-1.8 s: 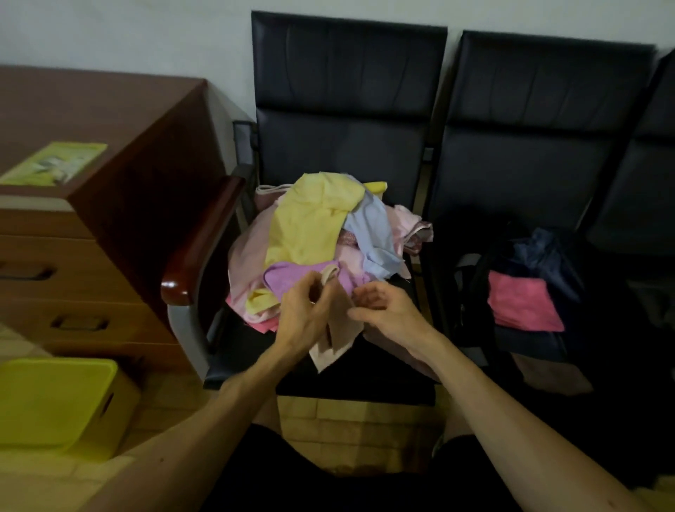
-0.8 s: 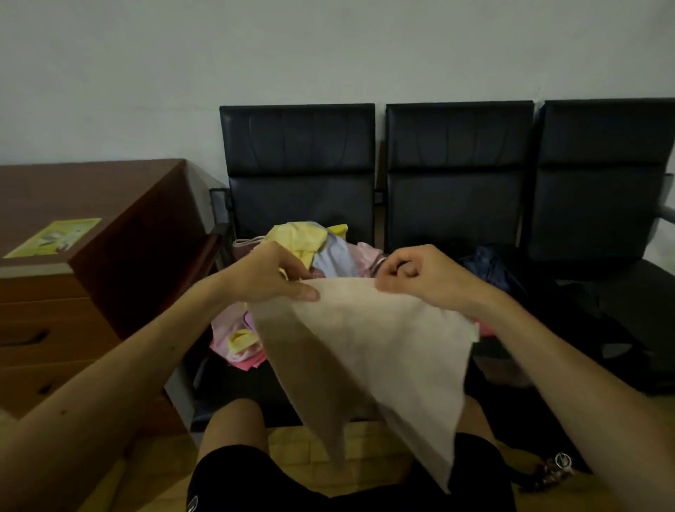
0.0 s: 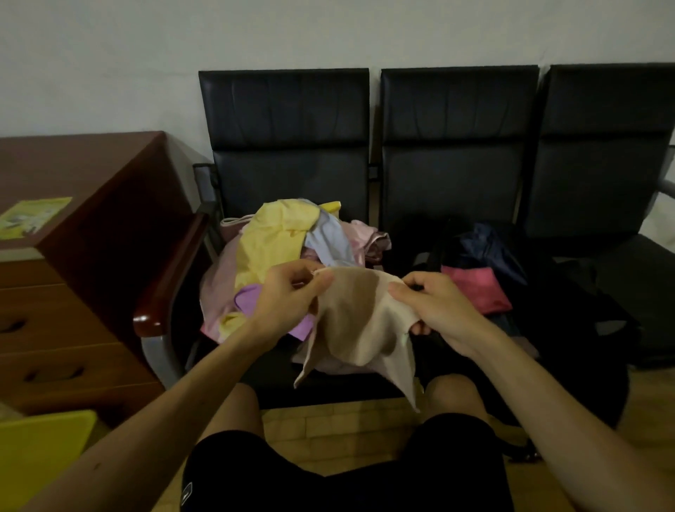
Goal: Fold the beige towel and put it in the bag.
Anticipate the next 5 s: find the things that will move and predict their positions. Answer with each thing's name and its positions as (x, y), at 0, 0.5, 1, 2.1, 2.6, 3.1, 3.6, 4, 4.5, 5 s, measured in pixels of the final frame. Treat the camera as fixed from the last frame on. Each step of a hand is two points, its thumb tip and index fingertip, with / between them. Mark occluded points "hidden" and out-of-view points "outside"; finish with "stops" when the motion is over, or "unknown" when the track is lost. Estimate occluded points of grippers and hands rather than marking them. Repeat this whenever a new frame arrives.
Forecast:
beige towel: (359, 325) (360, 344) (353, 344) (352, 302) (344, 332) (352, 370) (375, 227) (387, 259) (376, 274) (378, 275)
left hand: (328, 270)/(330, 278) (361, 299)/(363, 296) (351, 288)/(353, 295) (309, 237)/(308, 244) (260, 244)/(314, 260) (331, 340)/(334, 346) (337, 204)/(350, 204) (331, 213)/(344, 221) (328, 219)/(339, 230) (352, 252)/(364, 248)
right hand: (388, 285)/(390, 297) (369, 284)/(361, 292) (376, 276)/(364, 294) (394, 225)/(383, 223) (352, 298)/(345, 289) (372, 348)/(365, 338) (435, 194)/(426, 211) (438, 216)/(427, 206) (417, 233)/(380, 245) (391, 263)/(386, 249)

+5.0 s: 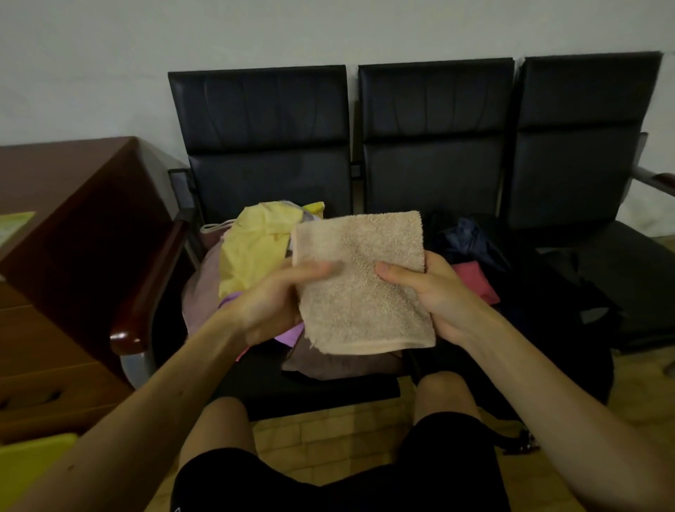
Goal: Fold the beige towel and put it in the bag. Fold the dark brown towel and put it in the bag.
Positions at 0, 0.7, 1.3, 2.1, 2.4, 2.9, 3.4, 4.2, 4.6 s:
beige towel: (362, 283) (379, 379) (426, 416) (493, 340) (489, 341) (490, 339) (500, 336) stops
dark brown towel: (337, 363) (337, 363) (337, 363) (337, 363) (337, 363) (337, 363) (337, 363) (294, 311) (201, 255)
left hand: (334, 259)/(348, 253) (361, 372)/(360, 362) (385, 405)/(401, 404) (470, 342)/(475, 335) (473, 340)/(473, 332) (472, 339)/(470, 328) (377, 335)/(380, 334) (302, 360)/(301, 353) (303, 313)/(303, 308)
right hand: (375, 268)/(370, 253) (397, 379)/(396, 352) (466, 387)/(447, 399) (512, 337)/(508, 327) (510, 343)/(505, 329) (511, 344)/(505, 332) (422, 335)/(426, 313) (309, 345)/(314, 332) (296, 290)/(305, 289)

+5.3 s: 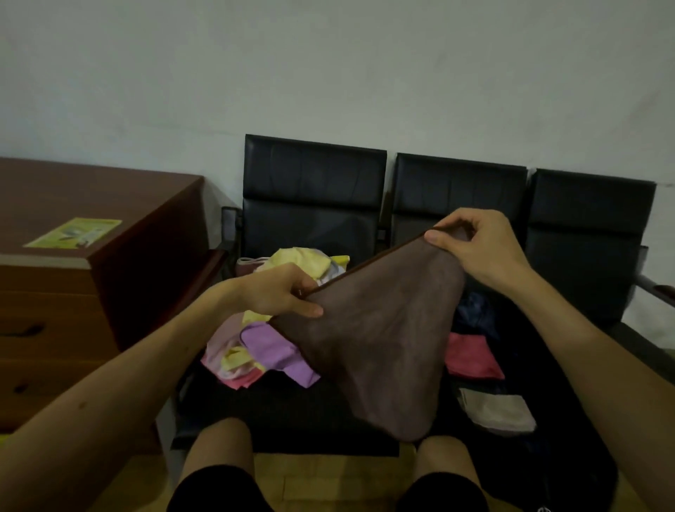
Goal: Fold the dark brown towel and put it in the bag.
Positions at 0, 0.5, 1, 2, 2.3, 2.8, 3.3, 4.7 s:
dark brown towel: (385, 333) (363, 340) (342, 395) (336, 386) (307, 374) (343, 384) (338, 392) (356, 257)
left hand: (322, 307)/(320, 310) (291, 274)/(292, 273) (328, 307)/(327, 314) (327, 300)/(336, 306) (306, 296)/(324, 297) (304, 283)/(324, 280) (284, 269)/(301, 290) (282, 207)/(336, 191)
right hand: (424, 232)/(430, 229) (433, 283)/(442, 296) (363, 311)/(374, 327) (387, 297)/(385, 296) (356, 323)/(352, 314) (382, 292)/(371, 287) (346, 354)/(339, 334) (418, 231)/(408, 209)

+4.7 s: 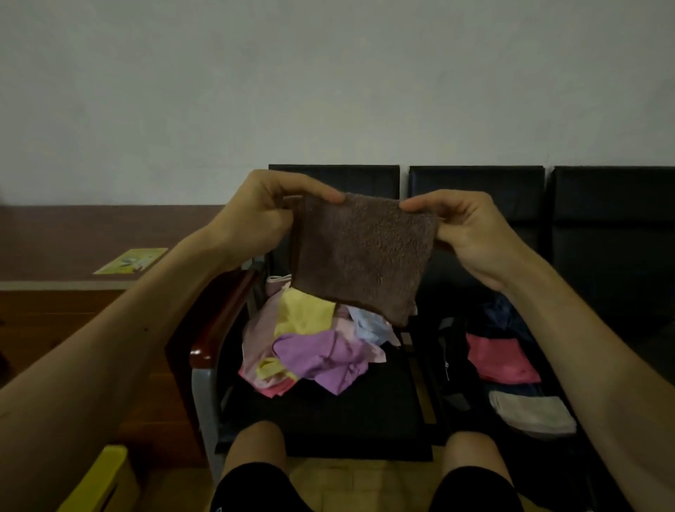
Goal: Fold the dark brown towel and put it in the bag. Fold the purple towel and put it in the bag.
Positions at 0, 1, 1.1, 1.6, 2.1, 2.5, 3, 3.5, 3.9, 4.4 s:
dark brown towel: (361, 253) (339, 285) (352, 280) (372, 278) (407, 322) (463, 436) (528, 391) (526, 404) (520, 383) (505, 385)
left hand: (296, 216)/(338, 198) (279, 236)/(324, 242) (281, 246)/(312, 234) (343, 300)/(340, 249) (351, 308)/(381, 305) (420, 423)/(448, 427) (509, 398)/(511, 390) (514, 408)/(511, 399) (499, 387)/(502, 383) (348, 343)/(347, 346)
right hand: (413, 226)/(399, 207) (372, 286)/(367, 273) (379, 270)/(373, 258) (397, 249)/(385, 241) (440, 307)/(428, 302) (485, 440)/(486, 437) (546, 403)/(544, 391) (543, 415)/(544, 409) (531, 375)/(528, 374) (381, 350)/(382, 345)

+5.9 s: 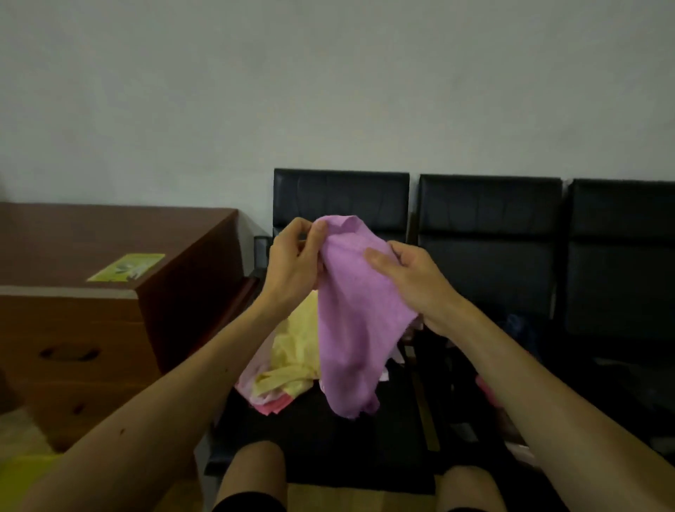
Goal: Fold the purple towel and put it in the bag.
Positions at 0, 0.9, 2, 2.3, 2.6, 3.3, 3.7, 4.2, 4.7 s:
purple towel: (356, 311) (355, 303) (361, 328) (363, 324) (362, 316) (385, 338) (376, 336) (390, 351) (351, 387)
left hand: (320, 220)/(322, 242) (355, 170)/(386, 189) (374, 206)/(394, 196) (339, 184)/(372, 219) (341, 178)/(372, 218) (316, 203)/(308, 240) (314, 209)/(324, 209) (308, 197)/(327, 214) (326, 245)/(352, 252)
right hand: (364, 254)/(365, 269) (368, 122)/(373, 181) (350, 152)/(347, 173) (368, 176)/(361, 202) (382, 247)/(373, 232) (424, 244)/(471, 227) (427, 234)/(438, 233) (433, 212)/(436, 216) (383, 337)/(369, 332)

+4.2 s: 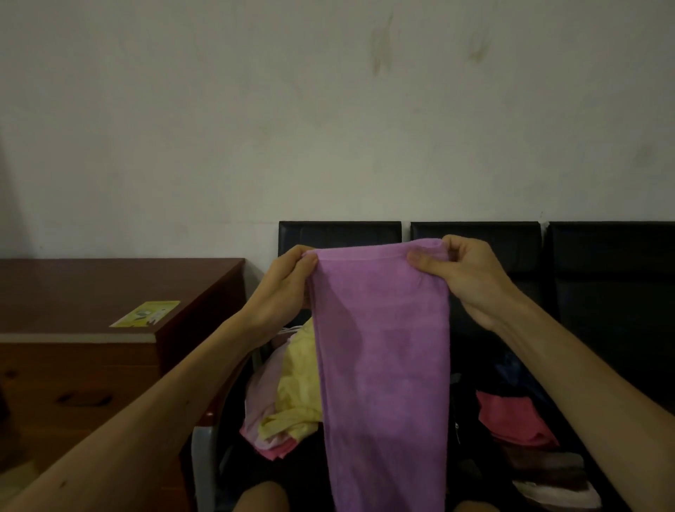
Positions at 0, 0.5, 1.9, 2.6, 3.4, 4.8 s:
purple towel: (384, 375) (353, 411) (388, 435) (358, 420) (355, 391) (369, 408)
left hand: (312, 249)/(327, 261) (327, 286)/(348, 292) (371, 401)/(383, 396) (342, 372)/(349, 348) (316, 311)/(315, 292) (335, 323)/(336, 323)
right hand: (408, 257)/(414, 260) (376, 359)/(365, 359) (431, 302)/(408, 317) (397, 353)/(396, 326) (394, 313)/(392, 295) (402, 343)/(394, 348)

